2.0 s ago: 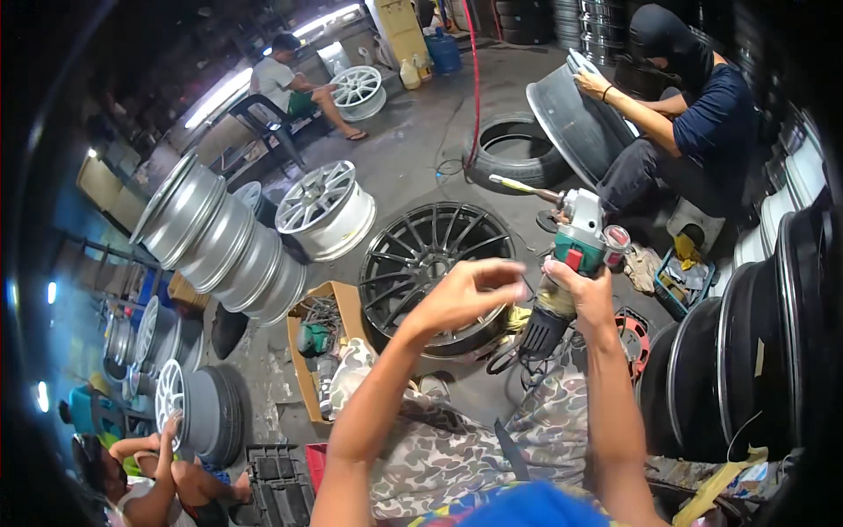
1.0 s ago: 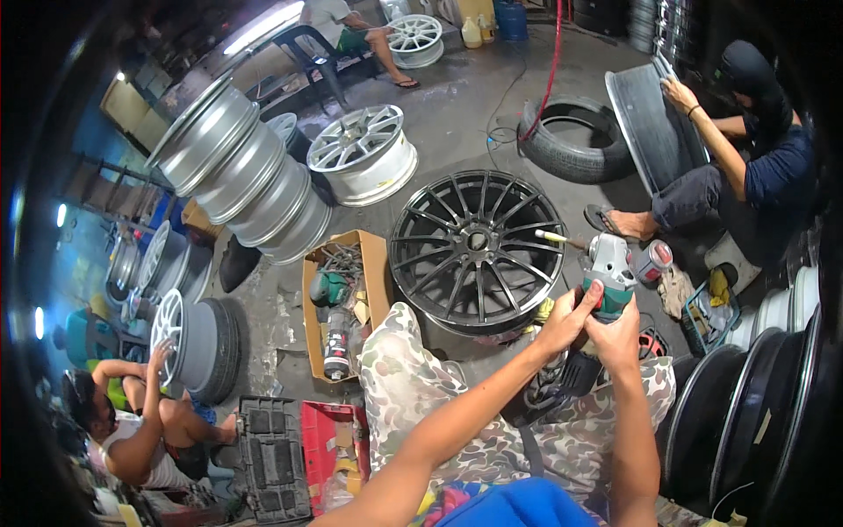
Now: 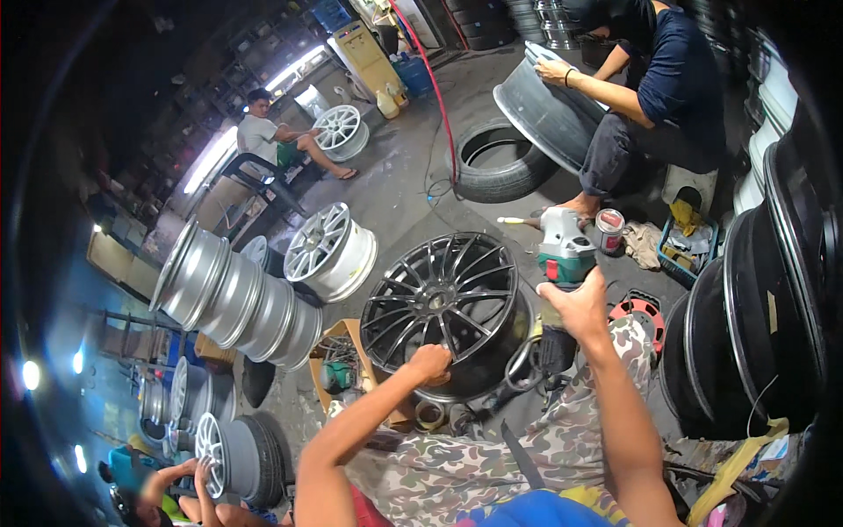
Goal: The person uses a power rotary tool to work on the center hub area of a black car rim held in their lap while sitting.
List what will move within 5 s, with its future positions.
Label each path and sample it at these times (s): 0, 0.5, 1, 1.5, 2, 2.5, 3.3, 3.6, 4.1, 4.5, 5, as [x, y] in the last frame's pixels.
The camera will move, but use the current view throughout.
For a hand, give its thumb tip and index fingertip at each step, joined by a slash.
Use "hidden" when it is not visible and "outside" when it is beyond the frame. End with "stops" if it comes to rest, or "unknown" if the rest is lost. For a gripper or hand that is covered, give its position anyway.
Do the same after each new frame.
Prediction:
green and silver power rotary tool: [565, 267] [578, 262] [586, 271] [587, 268] [595, 274] [542, 324] [502, 356] [494, 357] [492, 359] [492, 363] [488, 366]
black multi-spoke car rim: [443, 310] [423, 307] [415, 275] [421, 268] [430, 301] [433, 298] [427, 311] stops
left hand: [444, 371]/[438, 367] [353, 295]/[347, 290] [338, 213]/[337, 226] [367, 208]/[368, 219] [386, 253]/[382, 257] [366, 240]/[370, 236] [353, 268]/[355, 259] [355, 269]/[357, 261] [349, 271]/[350, 262] [345, 272]/[347, 263] [341, 274]/[344, 267]
right hand: [544, 285]/[566, 263] [556, 278]/[572, 265] [561, 282]/[579, 266] [563, 277]/[580, 264] [568, 284]/[590, 267] [519, 338]/[541, 313] [488, 376]/[508, 350] [483, 376]/[502, 350] [476, 379]/[500, 355] stops

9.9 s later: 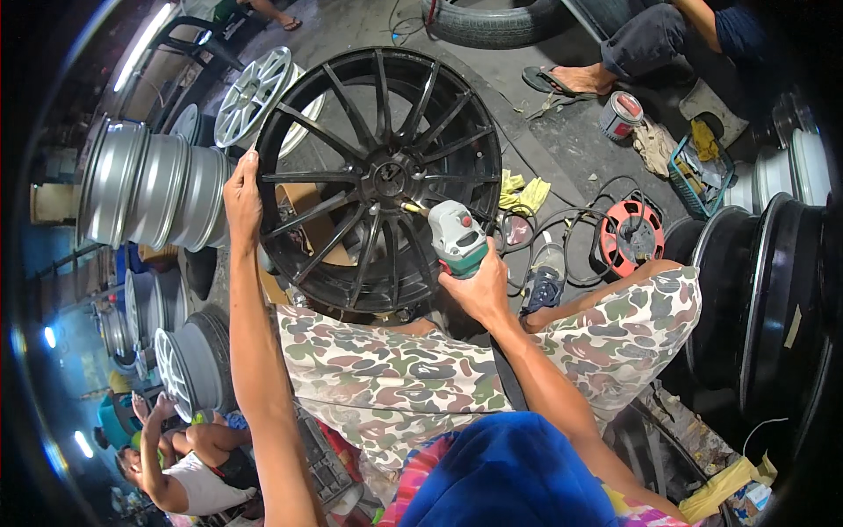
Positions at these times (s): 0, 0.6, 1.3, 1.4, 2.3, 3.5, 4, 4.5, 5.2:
green and silver power rotary tool: [460, 249] [460, 249] [461, 247] [460, 247] [458, 243] [490, 251] [503, 252] [494, 249] [460, 243]
right hand: [444, 272]/[473, 241] [443, 273]/[474, 246] [445, 271]/[475, 238] [444, 271]/[473, 240] [443, 268]/[473, 241] [469, 276]/[493, 242] [478, 271]/[504, 240] [473, 274]/[497, 242] [445, 269]/[473, 241]

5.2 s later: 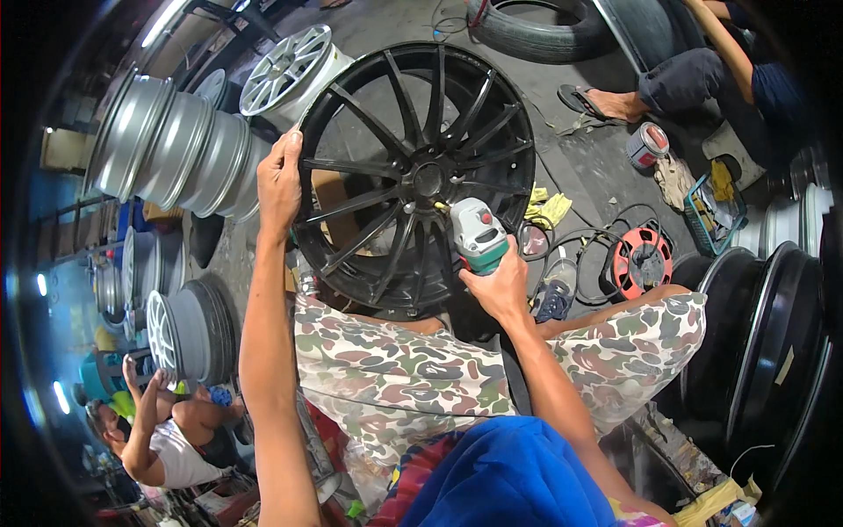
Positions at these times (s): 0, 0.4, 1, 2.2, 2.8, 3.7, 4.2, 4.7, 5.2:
green and silver power rotary tool: [481, 246] [491, 253] [482, 253] [474, 248] [474, 248] [492, 247] [560, 260] [556, 255] [560, 249]
black multi-spoke car rim: [419, 178] [417, 178] [414, 177] [406, 174] [405, 175] [420, 177] [428, 156] [416, 152] [406, 198]
left hand: [293, 137]/[300, 126] [288, 136]/[296, 128] [283, 138]/[287, 131] [272, 141]/[278, 135] [271, 140]/[275, 133] [295, 130]/[299, 123] [326, 143]/[305, 134] [386, 250]/[378, 253] [323, 246]/[311, 253]
right hand: [463, 269]/[494, 246] [472, 276]/[504, 247] [465, 274]/[497, 250] [460, 269]/[491, 247] [458, 270]/[491, 246] [471, 270]/[503, 244] [534, 269]/[560, 251] [528, 258]/[553, 241] [531, 257]/[556, 239]

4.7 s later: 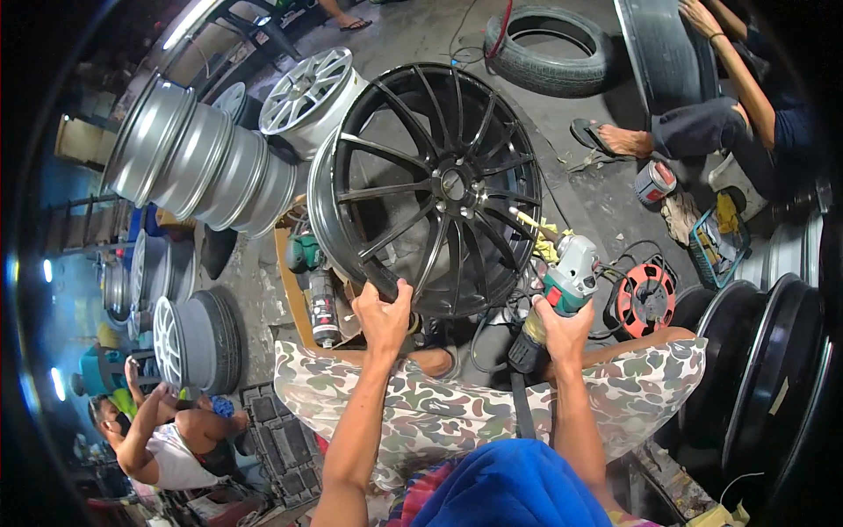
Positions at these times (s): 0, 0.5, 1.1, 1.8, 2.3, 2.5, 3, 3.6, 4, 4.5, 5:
green and silver power rotary tool: [564, 294] [568, 288] [548, 300] [513, 286] [507, 283] [504, 284] [502, 292] stops
black multi-spoke car rim: [435, 188] [423, 234] [435, 200] [435, 211] [437, 213] [437, 213] [433, 214] stops
left hand: [402, 283]/[393, 284] [341, 275]/[329, 281] [346, 167]/[328, 150] [334, 175]/[323, 170] [336, 180]/[324, 178] [335, 178]/[322, 176] [327, 177]/[315, 179] stops
right hand: [537, 296]/[562, 280] [540, 296]/[565, 279] [522, 312]/[567, 279] [496, 308]/[535, 266] [487, 302]/[527, 263] [485, 304]/[525, 265] [482, 309]/[525, 274] stops

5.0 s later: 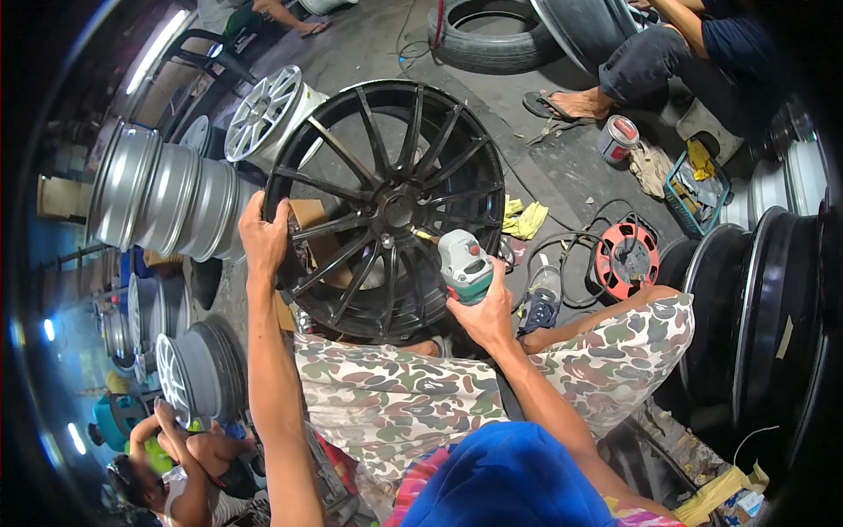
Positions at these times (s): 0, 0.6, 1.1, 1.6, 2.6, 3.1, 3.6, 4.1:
green and silver power rotary tool: [466, 275] [466, 271] [463, 268] [461, 267] [469, 269] [464, 264] [493, 272] [469, 263]
right hand: [451, 296]/[486, 254] [450, 289]/[485, 250] [449, 287]/[483, 249] [447, 285]/[482, 247] [452, 288]/[485, 249] [451, 286]/[481, 242] [474, 295]/[505, 253] [452, 286]/[482, 243]

